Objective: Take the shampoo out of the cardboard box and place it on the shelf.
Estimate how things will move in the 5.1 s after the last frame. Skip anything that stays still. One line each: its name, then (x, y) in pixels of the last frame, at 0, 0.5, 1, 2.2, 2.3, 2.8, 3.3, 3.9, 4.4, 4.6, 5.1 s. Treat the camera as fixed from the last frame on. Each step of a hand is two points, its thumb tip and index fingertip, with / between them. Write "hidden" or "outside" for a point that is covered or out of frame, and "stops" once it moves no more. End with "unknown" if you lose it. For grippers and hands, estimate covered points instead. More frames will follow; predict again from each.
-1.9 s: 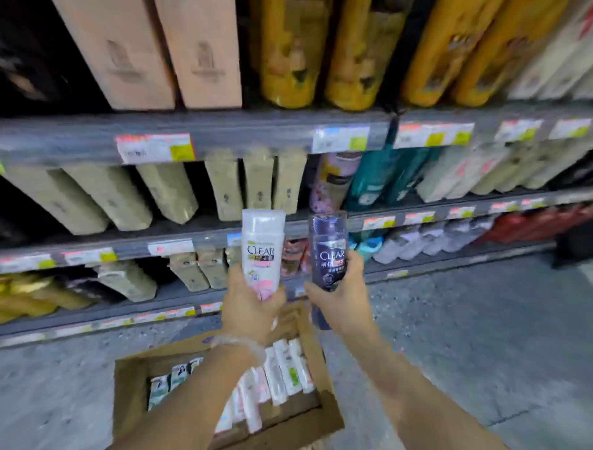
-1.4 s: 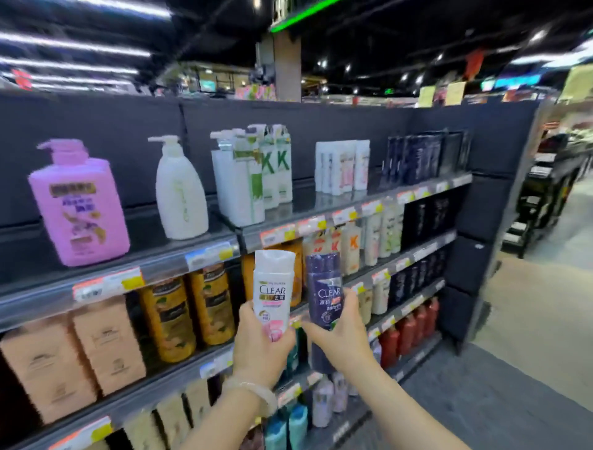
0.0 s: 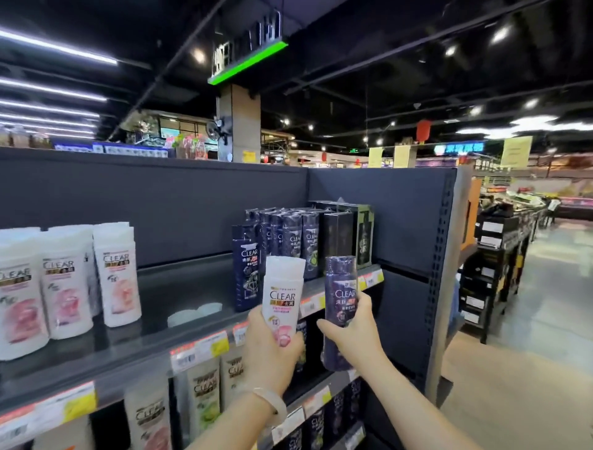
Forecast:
white CLEAR shampoo bottle with pink label: (282, 304) (299, 275) (299, 271) (292, 278) (292, 279) (269, 286) (133, 288) (121, 284) stops
dark blue CLEAR shampoo bottle: (340, 308) (321, 241) (315, 249) stops
left hand: (295, 334)/(276, 311) (310, 297)/(293, 282) (306, 293)/(293, 278) (302, 297)/(284, 283) (302, 297)/(284, 283) (281, 304)/(262, 293) (165, 301)/(126, 294) (147, 297)/(116, 285) (149, 298)/(112, 283) (149, 305)/(105, 280) (136, 332)/(110, 302)
right hand: (317, 319)/(344, 290) (311, 251)/(326, 230) (306, 259)/(321, 240) (302, 272)/(317, 265) (302, 273)/(317, 265) (292, 263)/(312, 245) (172, 295)/(173, 275) (158, 291)/(158, 284) (155, 299)/(154, 286) (154, 303)/(154, 289) (140, 325)/(142, 298)

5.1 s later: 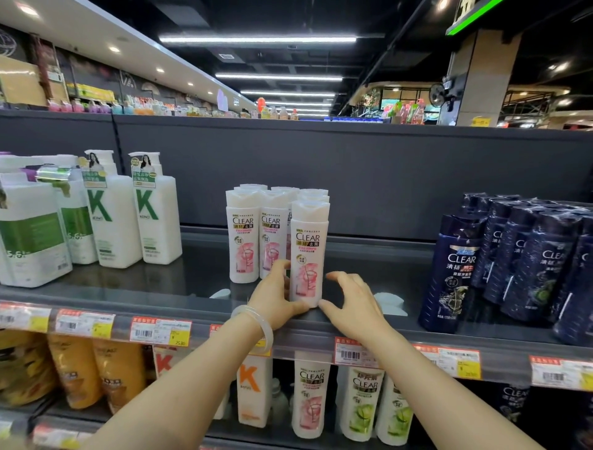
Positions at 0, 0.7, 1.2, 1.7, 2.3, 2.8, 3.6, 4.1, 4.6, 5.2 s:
left hand: (313, 301)/(299, 264) (316, 301)/(296, 264) (182, 434)/(174, 369) unknown
right hand: (318, 295)/(325, 269) (314, 294)/(325, 275) (198, 423)/(194, 378) outside outside outside outside outside outside outside

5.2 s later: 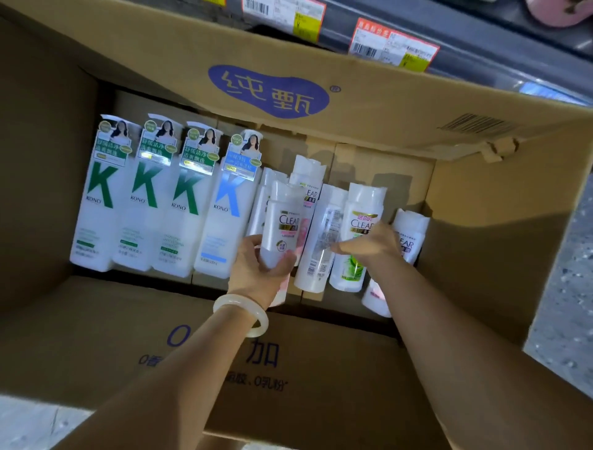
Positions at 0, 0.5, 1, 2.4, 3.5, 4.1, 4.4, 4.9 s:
white CLEAR shampoo bottle with pink label: (281, 237) (382, 130) hidden hidden hidden hidden hidden hidden
white CLEAR shampoo bottle with green label: (357, 238) outside hidden hidden hidden hidden hidden hidden
left hand: (293, 251)/(272, 239) (419, 202)/(399, 128) unknown
right hand: (330, 246)/(349, 237) (565, 190)/outside unknown

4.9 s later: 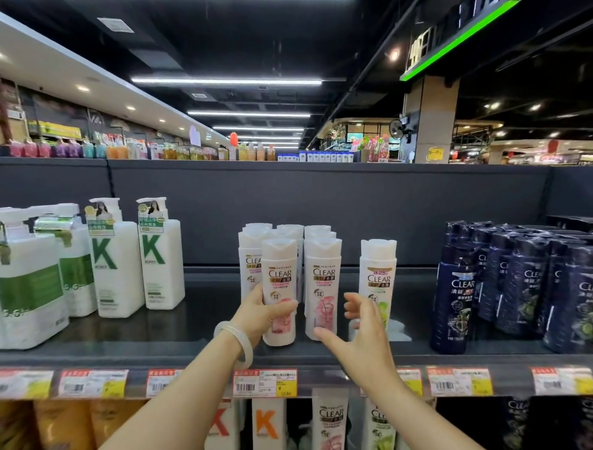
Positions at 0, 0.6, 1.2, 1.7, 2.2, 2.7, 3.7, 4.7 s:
left hand: (296, 306)/(290, 285) (293, 313)/(282, 290) (284, 320)/(279, 299) (285, 321)/(281, 301) (261, 341)/(244, 312) outside outside outside
right hand: (312, 330)/(341, 295) (307, 339)/(333, 306) (308, 339)/(335, 305) (307, 339)/(333, 305) (292, 348)/(308, 318) outside outside outside

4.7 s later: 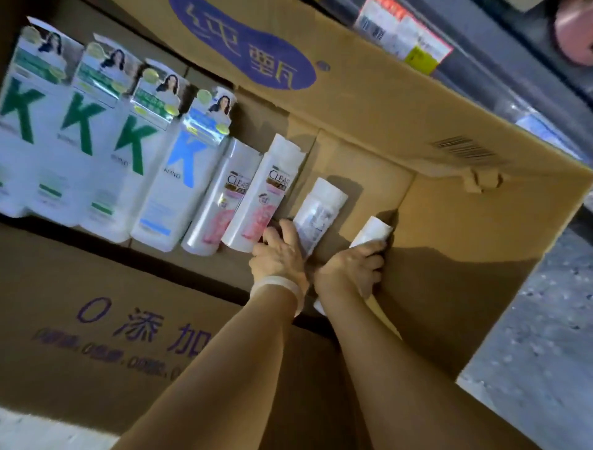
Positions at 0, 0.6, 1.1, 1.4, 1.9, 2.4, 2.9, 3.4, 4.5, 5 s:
white shampoo bottle with gray printed label: (312, 221) (275, 203) hidden hidden hidden hidden hidden hidden hidden hidden
white CLEAR shampoo bottle with peach label: (356, 260) (386, 250) hidden hidden hidden hidden hidden hidden hidden hidden
left hand: (301, 266)/(277, 217) (253, 274)/(216, 220) unknown
right hand: (327, 263)/(388, 241) (341, 271)/(398, 209) unknown

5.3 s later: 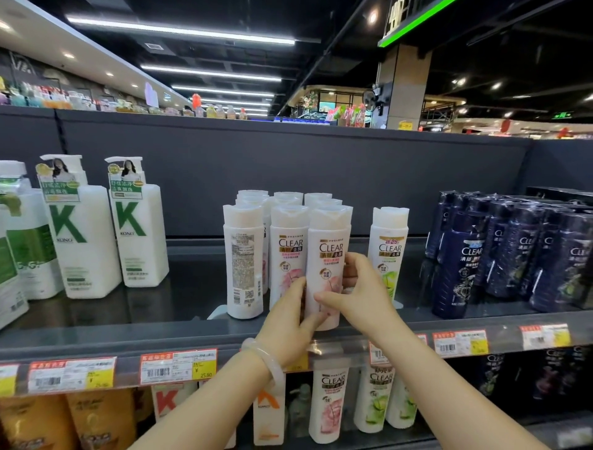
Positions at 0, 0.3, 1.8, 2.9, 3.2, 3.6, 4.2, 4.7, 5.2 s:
left hand: (327, 307)/(327, 277) (322, 308)/(324, 273) (329, 309)/(318, 285) (328, 302)/(322, 276) (316, 313)/(310, 285) (282, 301)/(280, 280) (288, 290)/(286, 278) (277, 309)/(282, 280) (242, 305)/(235, 268)
right hand: (314, 295)/(332, 254) (312, 298)/(332, 259) (346, 298)/(348, 288) (333, 293)/(330, 275) (340, 298)/(333, 269) (287, 306)/(298, 273) (292, 303)/(298, 267) (293, 312)/(294, 274) (271, 308)/(256, 271)

